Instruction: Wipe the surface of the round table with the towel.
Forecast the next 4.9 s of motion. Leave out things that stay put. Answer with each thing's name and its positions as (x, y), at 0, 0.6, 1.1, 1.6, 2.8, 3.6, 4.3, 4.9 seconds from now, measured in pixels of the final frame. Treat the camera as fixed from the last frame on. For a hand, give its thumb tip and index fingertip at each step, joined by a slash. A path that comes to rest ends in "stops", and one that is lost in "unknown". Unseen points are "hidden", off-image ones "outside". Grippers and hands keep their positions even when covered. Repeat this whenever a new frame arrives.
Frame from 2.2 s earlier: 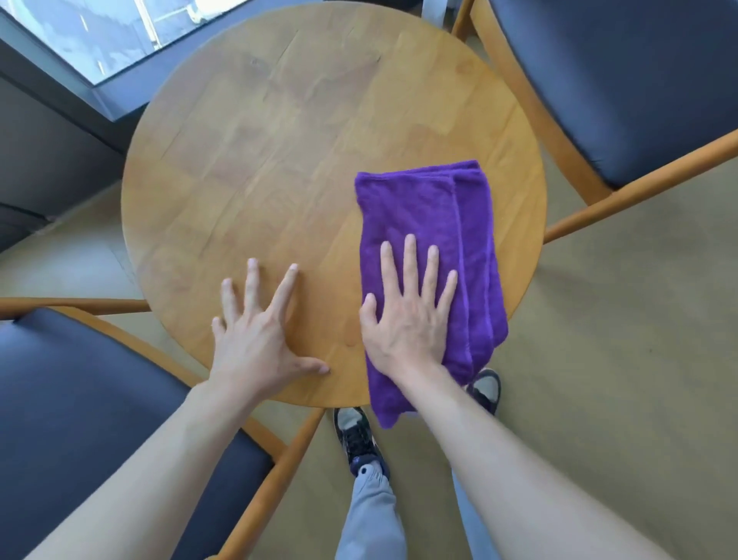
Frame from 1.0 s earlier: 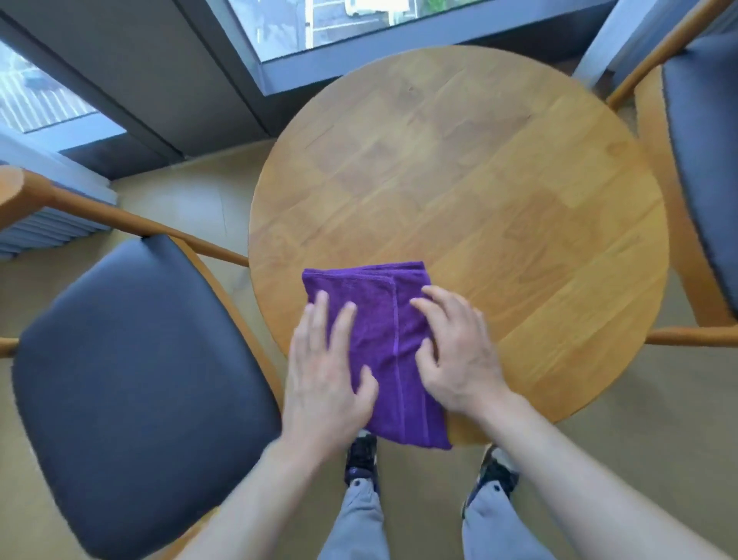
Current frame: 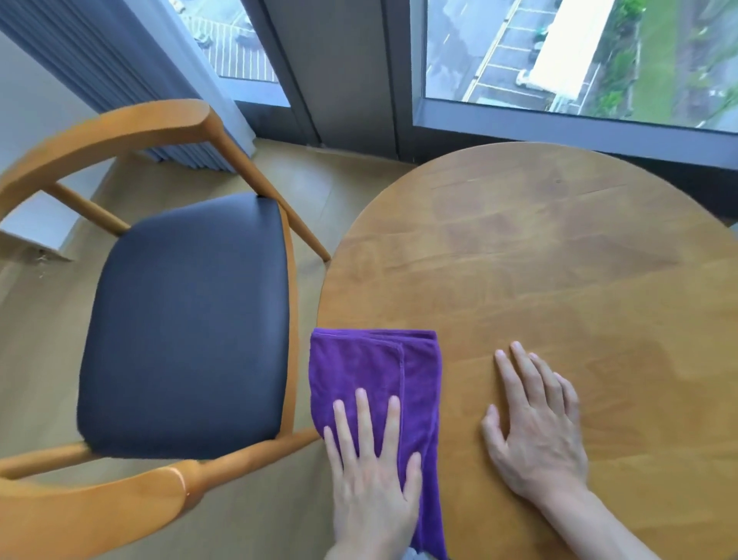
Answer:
purple towel: (378, 421) (384, 408) (369, 316) (365, 339) (449, 253) (460, 226) (485, 234) (483, 242)
left hand: (412, 460)/(388, 403) (406, 396)/(371, 357) (382, 263)/(356, 236) (389, 341)/(370, 308) (477, 249)/(482, 213) (410, 273)/(365, 235) (437, 275)/(391, 225) (475, 317)/(430, 241)
right hand: (494, 409)/(505, 357) (475, 326)/(473, 277) (465, 312)/(461, 262) (488, 292)/(488, 242) (515, 272)/(518, 238) (444, 177)/(460, 138) (469, 201)/(470, 150) (455, 221)/(445, 176)

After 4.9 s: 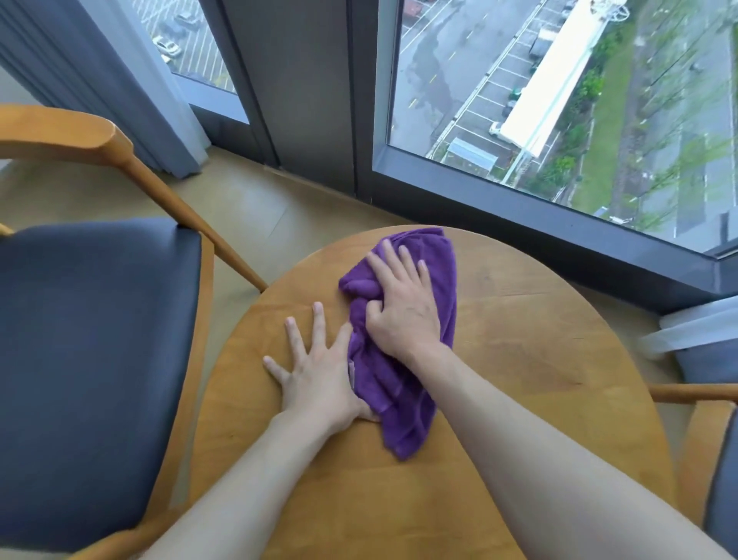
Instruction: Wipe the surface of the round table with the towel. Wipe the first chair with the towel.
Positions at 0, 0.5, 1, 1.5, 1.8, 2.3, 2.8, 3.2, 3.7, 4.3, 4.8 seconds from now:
purple towel: (404, 329) (411, 374) (356, 409) (306, 514) (282, 519) outside outside outside outside outside outside
left hand: (382, 412)/(350, 317) (354, 397)/(336, 321) (302, 501)/(283, 442) outside outside outside outside outside outside outside outside
right hand: (377, 302)/(375, 251) (380, 360)/(402, 304) (336, 393)/(356, 325) (289, 499)/(245, 438) (244, 523)/(199, 461) outside outside outside outside outside outside

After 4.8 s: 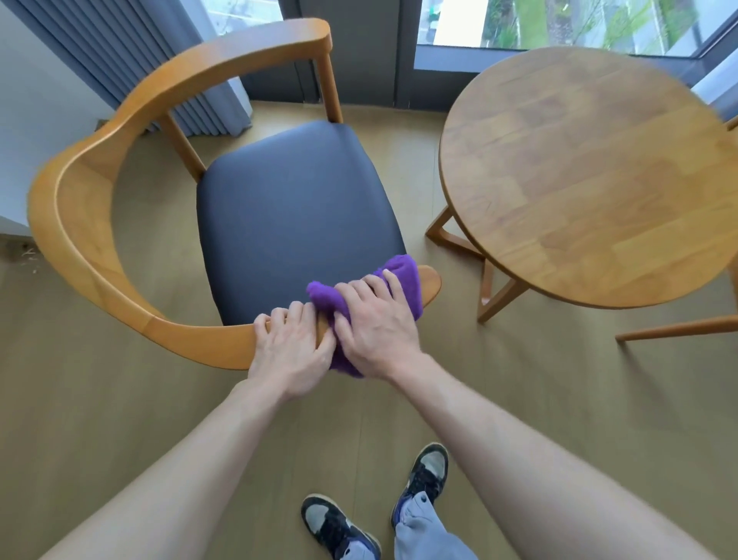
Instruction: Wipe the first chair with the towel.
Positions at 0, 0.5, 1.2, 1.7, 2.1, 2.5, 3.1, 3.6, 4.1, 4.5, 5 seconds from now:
purple towel: (363, 309) (363, 314) (396, 302) (390, 306) (364, 317) (360, 327) (318, 334) (304, 338) (296, 339) (239, 353) (199, 346)
left hand: (330, 321)/(316, 327) (328, 322)/(316, 328) (331, 321)/(320, 312) (331, 323)/(320, 313) (320, 327)/(318, 326) (250, 342)/(239, 324) (243, 364)/(245, 327) (230, 373)/(240, 329) (185, 358)/(205, 310) (186, 357)/(205, 310) (154, 342)/(165, 318)
right hand: (340, 313)/(343, 297) (342, 316)/(342, 297) (387, 276)/(392, 273) (381, 272)/(388, 274) (333, 310)/(336, 300) (327, 305)/(339, 302) (282, 313)/(298, 308) (271, 302)/(289, 312) (271, 307)/(287, 320) (222, 339)/(236, 320) (167, 323)/(167, 333)

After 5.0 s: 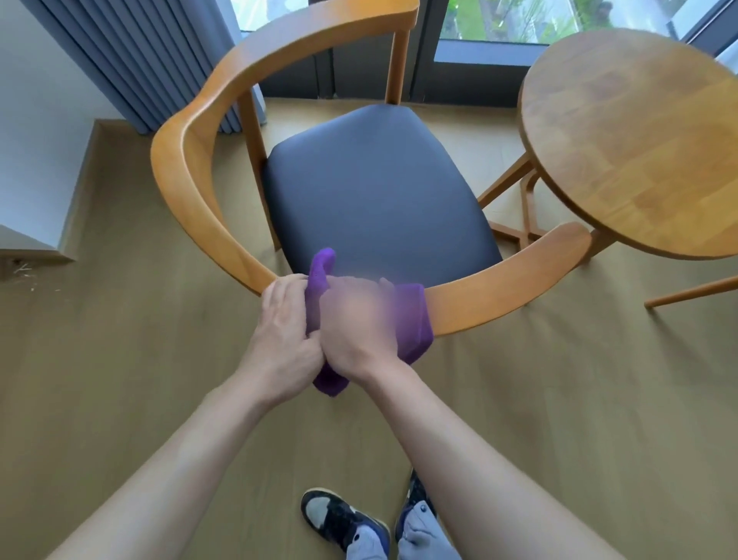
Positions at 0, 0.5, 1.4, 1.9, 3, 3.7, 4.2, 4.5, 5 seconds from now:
purple towel: (367, 321) (287, 299) (309, 304) (223, 256) (232, 252) (212, 225) (192, 163) (195, 160) (187, 137)
left hand: (329, 318)/(326, 294) (249, 248)/(241, 243) (326, 294)/(314, 302) (244, 220)/(227, 229) (249, 244)/(238, 244) (221, 188)/(212, 192) (198, 166)/(182, 136) (188, 131)/(195, 113) (191, 126)/(212, 110)
right hand: (335, 297)/(323, 312) (402, 272)/(396, 271) (392, 285)/(401, 309) (395, 284)/(402, 309) (364, 282)/(373, 311) (366, 285)/(372, 313) (200, 188)/(222, 169) (173, 131)/(205, 141) (164, 135)/(211, 142)

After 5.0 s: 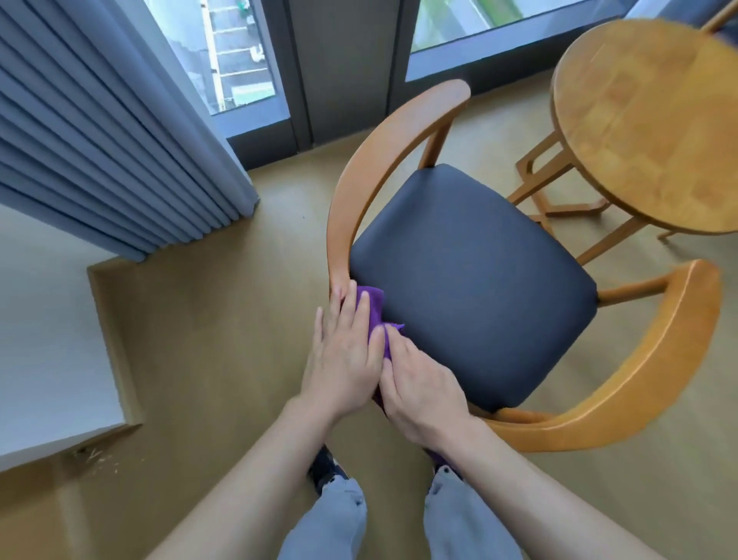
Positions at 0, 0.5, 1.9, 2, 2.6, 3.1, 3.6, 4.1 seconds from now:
purple towel: (371, 335) (350, 286) (424, 113) (428, 112) (465, 160) (427, 211) (433, 199) (429, 208)
left hand: (374, 325)/(362, 288) (320, 272)/(317, 244) (380, 196)/(358, 148) (380, 198)/(359, 150) (382, 200)/(364, 156) (403, 172)/(393, 140) (401, 170)/(400, 136) (397, 171)/(400, 135)
right hand: (382, 358)/(382, 323) (334, 327)/(335, 263) (429, 106)/(435, 84) (420, 113)/(426, 90) (452, 198)/(458, 188) (390, 222)/(404, 204) (415, 192)/(430, 171) (422, 201)/(430, 182)

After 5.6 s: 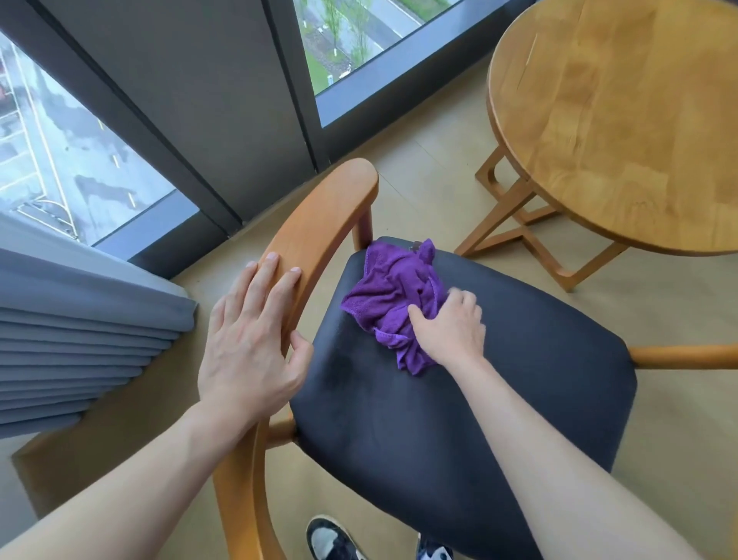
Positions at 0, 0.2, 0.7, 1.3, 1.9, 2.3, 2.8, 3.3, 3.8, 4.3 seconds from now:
purple towel: (398, 300) (392, 328) (413, 317) (418, 284) (409, 281) (404, 268) (438, 288) (457, 287) (479, 298) (505, 318)
left hand: (300, 330)/(293, 270) (300, 330)/(293, 270) (354, 373)/(357, 331) (380, 348)/(362, 315) (374, 348)/(359, 307) (373, 349)/(357, 308) (374, 346)/(359, 305) (376, 345)/(360, 303) (463, 391)/(404, 300) (464, 394)/(402, 299)
right hand: (414, 304)/(449, 292) (377, 343)/(397, 347) (433, 304)/(442, 296) (383, 319)/(395, 292) (411, 307)/(385, 275) (365, 290)/(367, 253) (390, 302)/(417, 257) (445, 282)/(458, 252) (491, 318)/(490, 281) (516, 353)/(516, 323)

